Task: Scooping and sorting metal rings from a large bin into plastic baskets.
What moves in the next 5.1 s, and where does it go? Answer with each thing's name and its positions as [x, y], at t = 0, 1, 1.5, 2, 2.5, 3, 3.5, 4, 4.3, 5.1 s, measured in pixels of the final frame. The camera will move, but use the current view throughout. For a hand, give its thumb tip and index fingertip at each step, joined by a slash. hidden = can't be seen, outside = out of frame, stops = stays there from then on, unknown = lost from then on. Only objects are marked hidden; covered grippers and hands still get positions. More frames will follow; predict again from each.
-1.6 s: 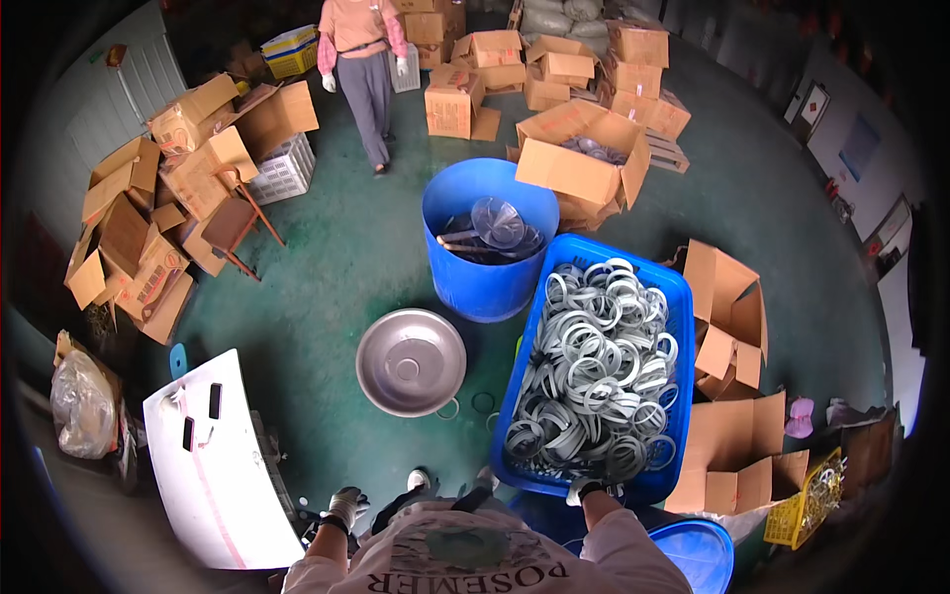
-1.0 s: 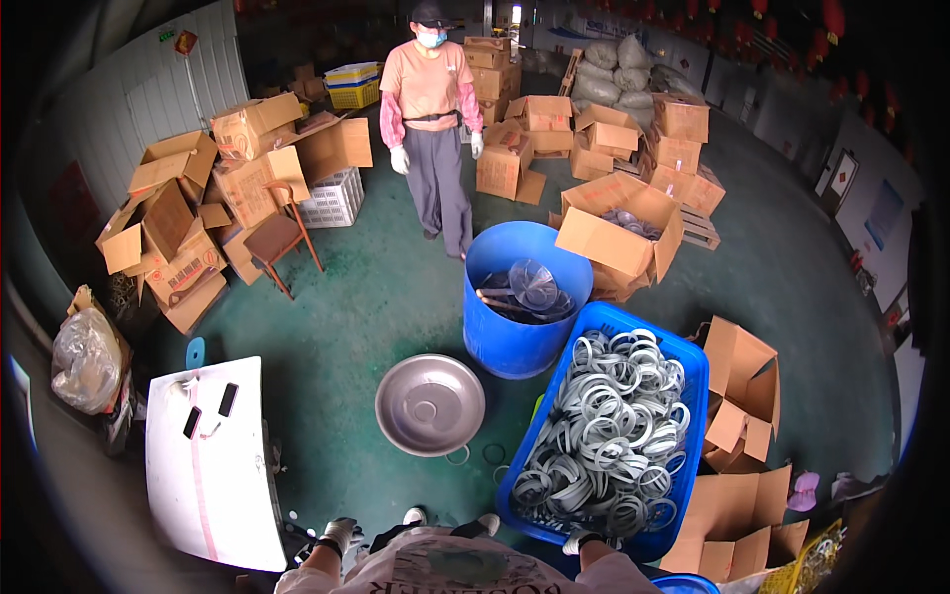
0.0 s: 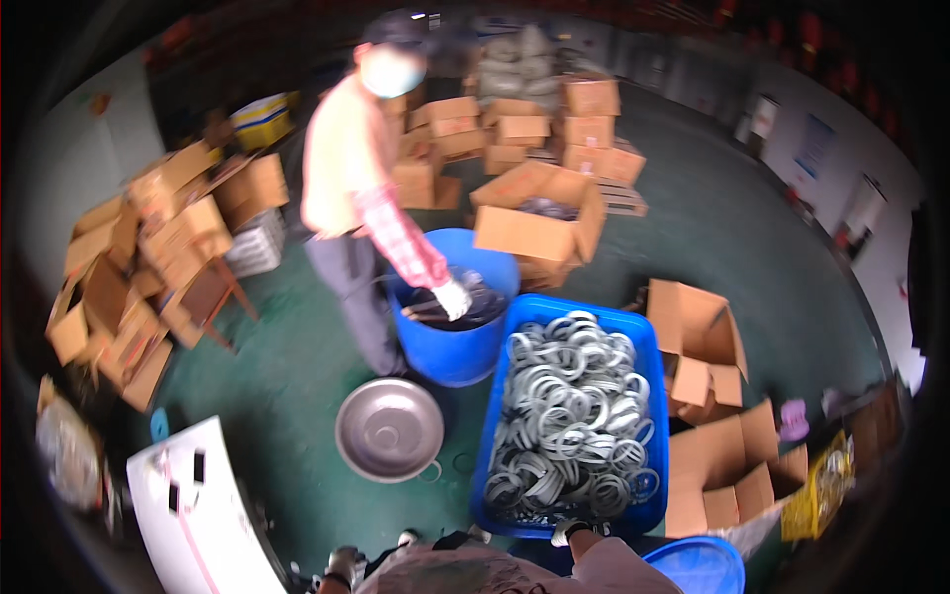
blue plastic basket of metal rings: [572, 417] [566, 424] [576, 430] [565, 424] [533, 430] [512, 429] [515, 410] [428, 392] [434, 381] [411, 343]
left hand: [353, 547]/[360, 546] [347, 553]/[348, 552] [360, 557]/[361, 555] [376, 573]/[378, 571] [377, 579]/[380, 577] outside outside outside outside [288, 563]/[290, 562]
right hand: [554, 544]/[558, 534] [540, 548]/[545, 539] [559, 558]/[565, 549] [592, 564]/[595, 553] [597, 563]/[595, 555] [593, 562]/[588, 550] [585, 538]/[584, 529] [496, 518]/[503, 500] [476, 510]/[486, 495] [405, 484]/[417, 473]

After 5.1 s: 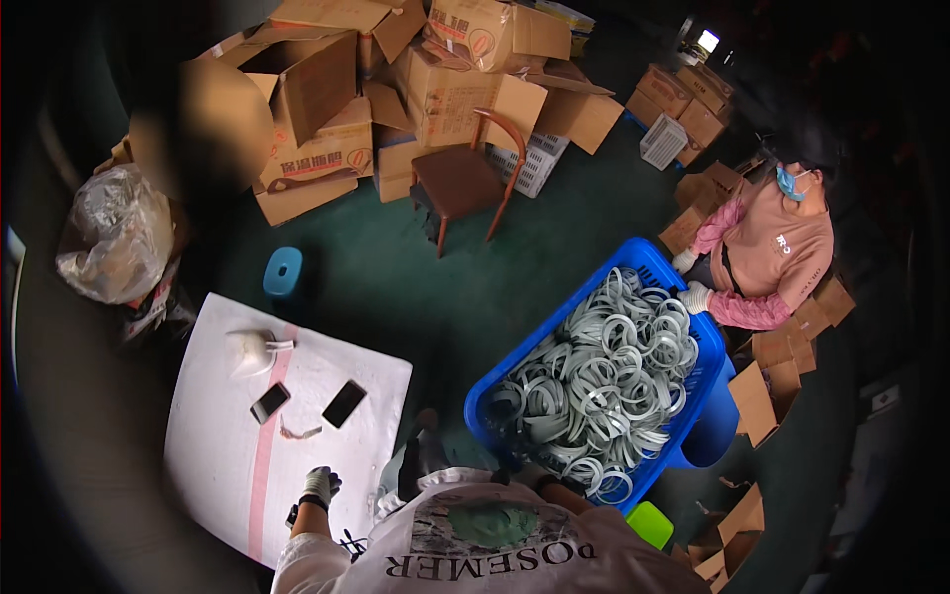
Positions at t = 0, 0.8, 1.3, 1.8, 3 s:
blue plastic basket of metal rings: [600, 377] [603, 331] [608, 283] [608, 226] [615, 146]
left hand: [328, 470]/[329, 468] [345, 370]/[346, 372] [390, 304]/[391, 308] [431, 240]/[429, 242] [530, 234]/[533, 237]
right hand: [506, 479]/[514, 472] [519, 412]/[527, 415] [537, 365]/[543, 366] [556, 302]/[557, 306] [612, 202]/[611, 207]

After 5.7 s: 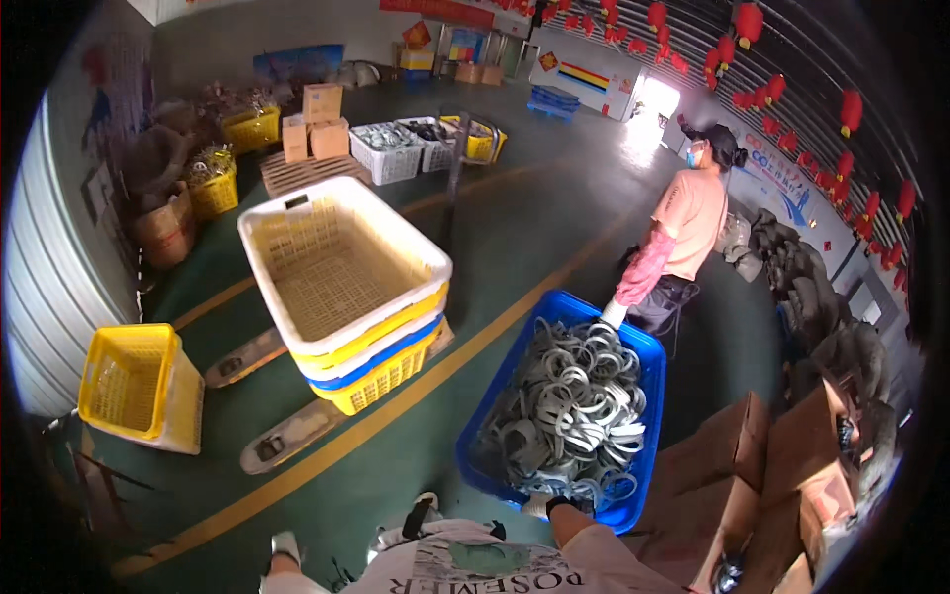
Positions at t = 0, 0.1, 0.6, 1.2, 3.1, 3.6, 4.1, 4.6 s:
blue plastic basket of metal rings: [568, 410] [581, 401] [585, 345] [582, 271] [558, 156] [533, 143] [523, 134] [505, 134]
left hand: [308, 542]/[300, 542] [316, 513]/[311, 514] [386, 461]/[387, 465] [431, 309]/[434, 311] [477, 195]/[480, 197] [496, 205]/[499, 208] [508, 198]/[507, 199] [601, 181]/[603, 183]
right hand: [520, 514]/[528, 506] [527, 508]/[535, 500] [547, 452]/[549, 442] [567, 352]/[570, 353] [567, 196]/[569, 198] [560, 177]/[560, 180] [554, 164]/[552, 166] [545, 159]/[542, 160]

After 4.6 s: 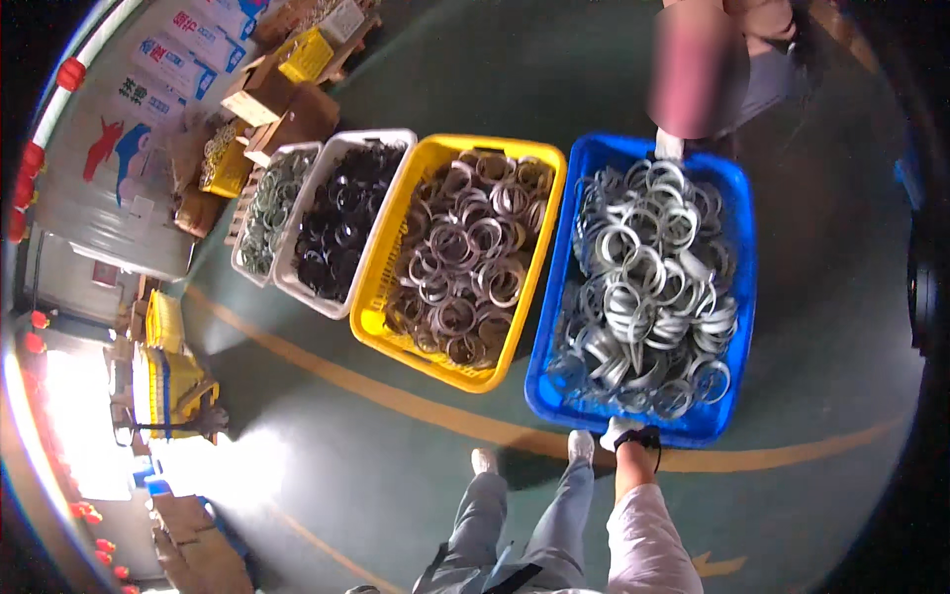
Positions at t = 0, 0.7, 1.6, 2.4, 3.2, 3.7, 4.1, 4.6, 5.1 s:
left hand: [374, 585]/[379, 589] outside [477, 529]/[477, 523] [403, 517]/[410, 519] [320, 522]/[323, 517] [261, 525]/[263, 525] [214, 501]/[217, 500] [176, 474]/[176, 474] [167, 380]/[170, 377]
right hand: [609, 434]/[619, 421] [612, 448]/[620, 441] [558, 385]/[565, 380] [301, 424]/[306, 420] [243, 421]/[247, 419] [198, 427]/[200, 422] [188, 381]/[198, 378] [195, 399]/[203, 393] [201, 417]/[206, 416]

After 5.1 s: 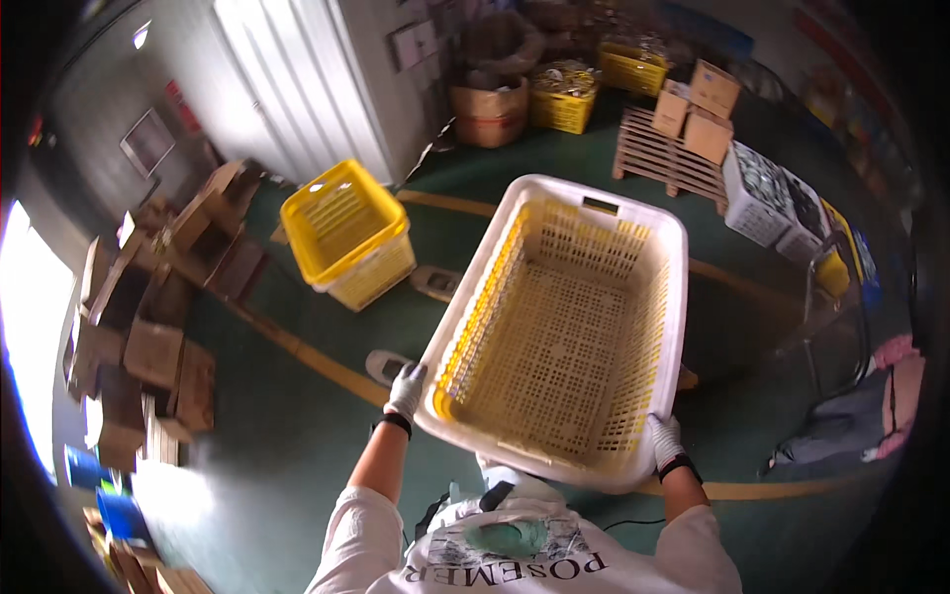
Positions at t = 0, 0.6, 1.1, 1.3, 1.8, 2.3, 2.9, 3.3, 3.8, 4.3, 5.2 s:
empty white plastic basket: [555, 334] [558, 317] [515, 320] [501, 319] [508, 299] [510, 313] [331, 299] [334, 288] [329, 286] [335, 294] [344, 325]
left hand: [419, 369]/[417, 364] [451, 375]/[437, 371] [433, 414]/[429, 408] [424, 418]/[426, 416] [405, 423]/[426, 435] [385, 428]/[405, 430] [310, 472]/[322, 461] [309, 474]/[319, 465] [296, 471]/[307, 461] [302, 471]/[313, 460] [311, 449]/[325, 440]
right hand: [649, 414]/[654, 410] [683, 426]/[676, 422] [722, 447]/[719, 434] [724, 454]/[719, 443] [727, 466]/[723, 463] [689, 441]/[679, 444] [571, 359]/[578, 382] [576, 366]/[579, 389] [556, 370]/[557, 387] [566, 364]/[561, 375] [572, 342]/[573, 329]

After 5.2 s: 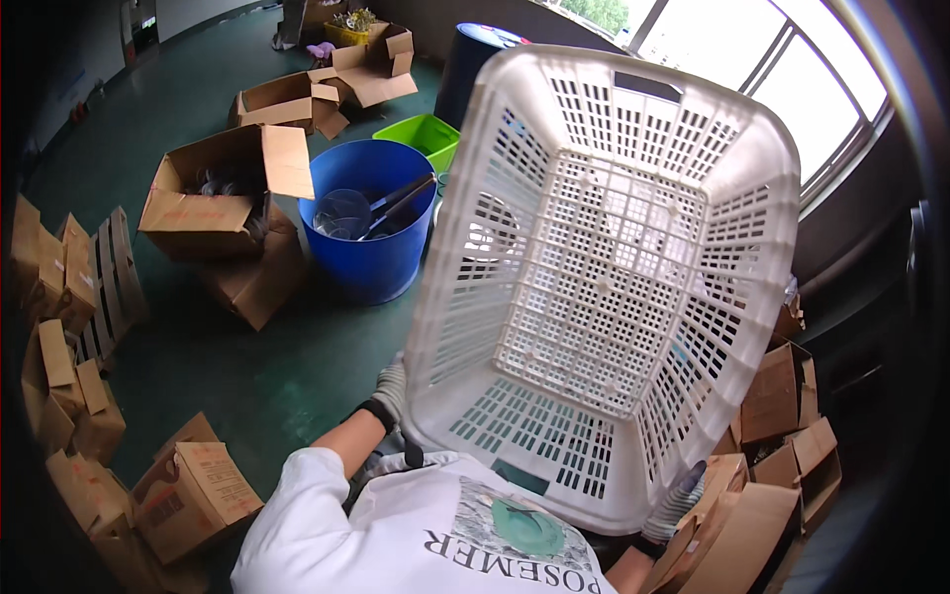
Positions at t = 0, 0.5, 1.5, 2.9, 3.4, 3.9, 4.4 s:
empty white plastic basket: [601, 290] [599, 284] [607, 263] [647, 284] [638, 290] [656, 298] [656, 298]
pair of wire mesh strainers: [347, 218] [347, 218] [347, 218] [347, 218] [347, 218] [328, 174] [352, 139]
left hand: [404, 348]/[422, 355] [420, 339]/[432, 350] [442, 297]/[468, 303] [381, 417]/[387, 418] [347, 430]/[344, 436] [344, 445]/[349, 440] [299, 408]/[304, 408]
right hand: [698, 468]/[699, 461] [710, 452]/[703, 437] [699, 425]/[680, 433] [541, 444]/[551, 440] [470, 404]/[482, 399] [425, 258]/[442, 238] [439, 239]/[452, 207]

